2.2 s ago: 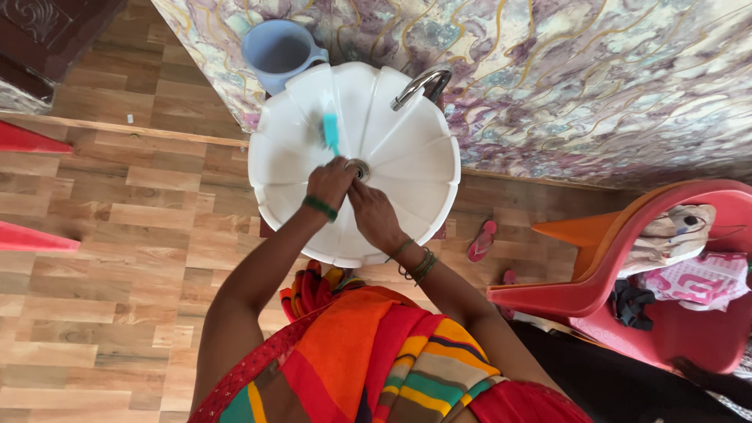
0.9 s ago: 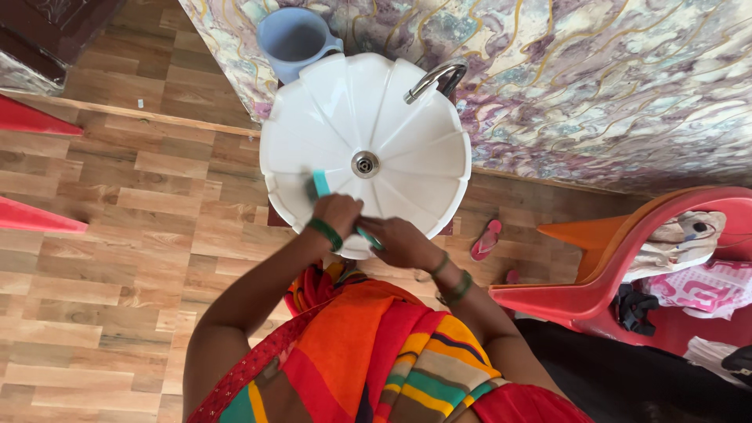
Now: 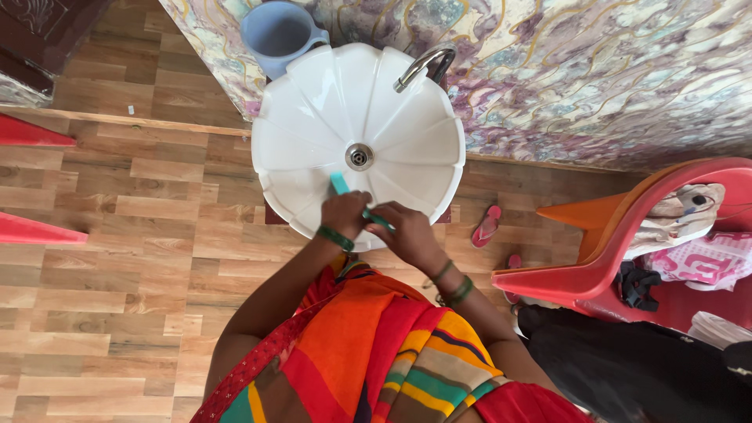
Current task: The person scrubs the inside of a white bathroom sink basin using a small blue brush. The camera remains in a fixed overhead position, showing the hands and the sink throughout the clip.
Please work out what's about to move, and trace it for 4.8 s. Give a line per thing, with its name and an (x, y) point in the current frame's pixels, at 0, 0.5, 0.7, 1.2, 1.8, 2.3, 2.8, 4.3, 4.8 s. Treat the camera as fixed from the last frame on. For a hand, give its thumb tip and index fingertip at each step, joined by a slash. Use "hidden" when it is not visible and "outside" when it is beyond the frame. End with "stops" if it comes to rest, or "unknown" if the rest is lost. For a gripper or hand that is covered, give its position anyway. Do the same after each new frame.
small turquoise scrub brush: (356, 203) (368, 216) (367, 194) (371, 200) (388, 191) (403, 197) (410, 203) (372, 184) (371, 206)
left hand: (375, 214)/(368, 202) (385, 226)/(377, 215) (379, 205)/(376, 190) (380, 206)/(379, 204) (393, 197)/(395, 196) (402, 202)/(402, 199) (402, 216)/(406, 208) (380, 199)/(378, 196) (382, 216)/(379, 214)
right hand: (367, 229)/(372, 214) (382, 237)/(386, 213) (372, 229)/(376, 205) (374, 223)/(381, 214) (365, 217)/(369, 214) (369, 218)/(375, 217) (373, 224)/(377, 223) (359, 206)/(359, 203) (362, 231)/(359, 229)

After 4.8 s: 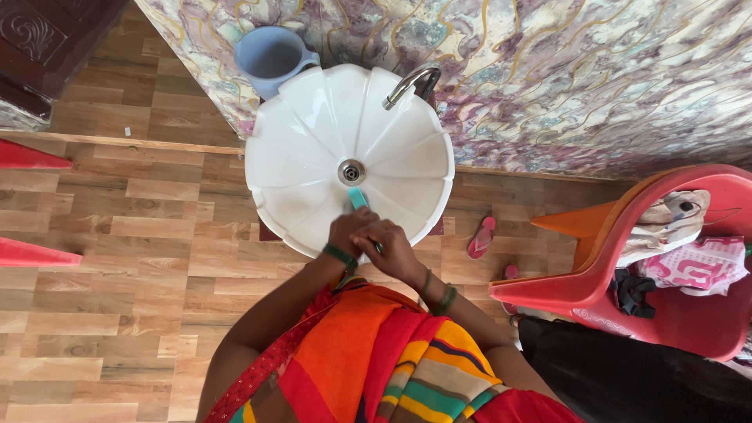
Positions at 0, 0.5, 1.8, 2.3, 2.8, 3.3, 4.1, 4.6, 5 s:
small turquoise scrub brush: (365, 217) (368, 224) (392, 214) (399, 202) (395, 177) (389, 147) (411, 156) (402, 185) (396, 216)
left hand: (377, 227)/(374, 225) (378, 236)/(375, 235) (391, 230)/(392, 226) (397, 220)/(399, 213) (398, 198)/(395, 190) (395, 173)/(392, 164) (415, 182)/(413, 173) (408, 209)/(405, 200) (400, 240)/(398, 234)
right hand: (357, 241)/(354, 240) (362, 246)/(360, 246) (351, 248)/(363, 250) (360, 243)/(368, 242) (357, 219)/(364, 217) (354, 196)/(363, 195) (371, 199)/(381, 201) (368, 222)/(373, 223) (362, 256)/(370, 261)

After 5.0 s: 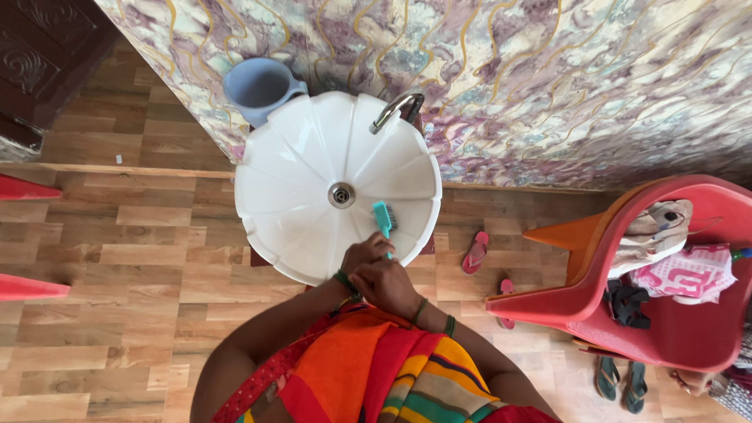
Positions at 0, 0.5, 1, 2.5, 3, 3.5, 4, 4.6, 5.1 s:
small turquoise scrub brush: (387, 234) (378, 202) (377, 195) (363, 248) (356, 243) (333, 155) (315, 230) (323, 249) (318, 195)
left hand: (392, 257)/(390, 250) (384, 222)/(383, 214) (385, 211)/(383, 208) (382, 264)/(377, 266) (365, 255)/(362, 254) (347, 176)/(346, 176) (325, 242)/(323, 243) (333, 255)/(333, 254) (330, 209)/(332, 207)
right hand: (354, 276)/(363, 280) (350, 236)/(354, 237) (354, 225)/(359, 227) (369, 266)/(366, 273) (358, 273)/(356, 263) (357, 200)/(347, 189) (340, 265)/(331, 253) (355, 280)/(344, 270) (343, 235)/(331, 223)

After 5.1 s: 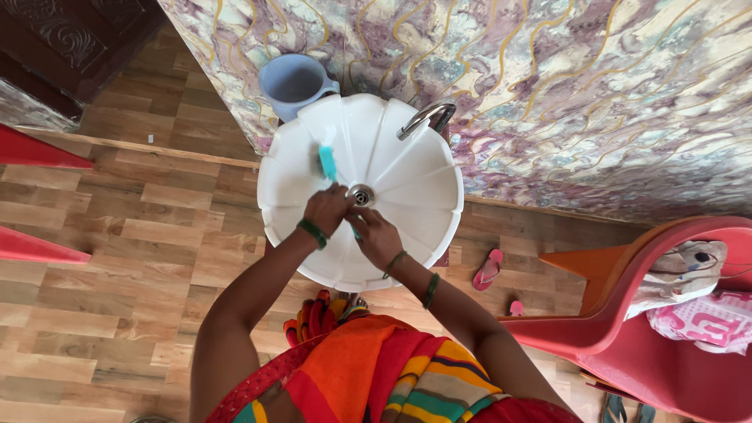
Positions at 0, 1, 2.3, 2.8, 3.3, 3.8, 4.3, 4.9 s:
small turquoise scrub brush: (337, 188) (344, 197) (343, 221) (349, 227) (365, 232) (372, 260) (356, 258) (368, 261)
left hand: (347, 203)/(349, 202) (354, 207)/(354, 208) (364, 237)/(356, 233) (370, 239)/(363, 234) (378, 241)/(376, 241) (389, 272)/(384, 265) (373, 267)/(368, 263) (386, 271)/(379, 266)
right hand: (357, 229)/(347, 216) (368, 229)/(358, 220) (380, 250)/(370, 241) (383, 251)/(373, 244) (392, 262)/(378, 252) (406, 285)/(393, 278) (390, 284)/(378, 277) (404, 285)/(394, 279)

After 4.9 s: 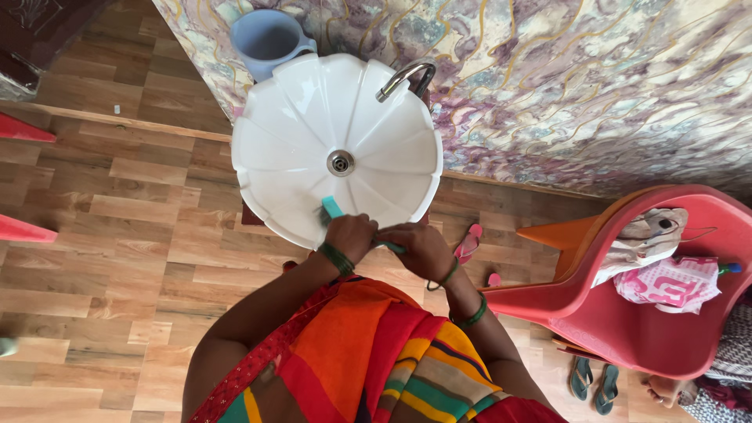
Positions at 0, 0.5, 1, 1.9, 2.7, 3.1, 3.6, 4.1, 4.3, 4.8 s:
small turquoise scrub brush: (354, 227) (355, 205) (385, 181) (352, 225) (315, 135) (333, 164) (335, 143) (343, 154) (341, 209) (335, 181)
left hand: (373, 238)/(366, 234) (374, 212)/(370, 213) (391, 193)/(391, 193) (370, 237)/(364, 233) (327, 154)/(328, 155) (340, 178)/(343, 175) (342, 161)/(347, 158) (350, 173)/(353, 171) (352, 226)/(353, 226) (349, 194)/(347, 196)
right hand: (389, 248)/(379, 242) (384, 223)/(375, 221) (392, 214)/(383, 205) (381, 245)/(372, 235) (343, 181)/(329, 160) (352, 201)/(341, 185) (351, 185)/(342, 167) (360, 196)/(351, 179) (368, 251)/(354, 233) (367, 215)/(349, 200)

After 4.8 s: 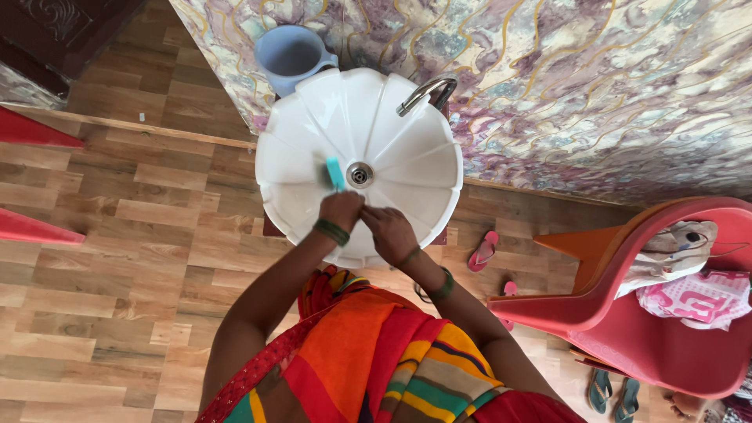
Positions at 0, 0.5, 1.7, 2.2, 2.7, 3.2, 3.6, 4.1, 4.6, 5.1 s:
small turquoise scrub brush: (345, 194) (346, 192) (370, 192) (390, 184) (398, 211) (402, 224) (388, 204) (388, 197) (375, 212) (367, 230)
left hand: (360, 206)/(358, 207) (362, 204)/(358, 202) (379, 205)/(379, 205) (395, 201)/(398, 199) (400, 219)/(403, 218) (402, 239)/(406, 229) (391, 215)/(390, 212) (387, 204)/(390, 201) (380, 223)/(382, 220) (369, 237)/(369, 237)
right hand: (378, 228)/(360, 213) (378, 221)/(361, 210) (385, 227)/(374, 214) (397, 228)/(389, 210) (391, 243)/(394, 228) (382, 253)/(400, 242) (376, 229)/(389, 222) (374, 211)/(385, 210) (366, 234)/(375, 231) (361, 252)/(369, 248)

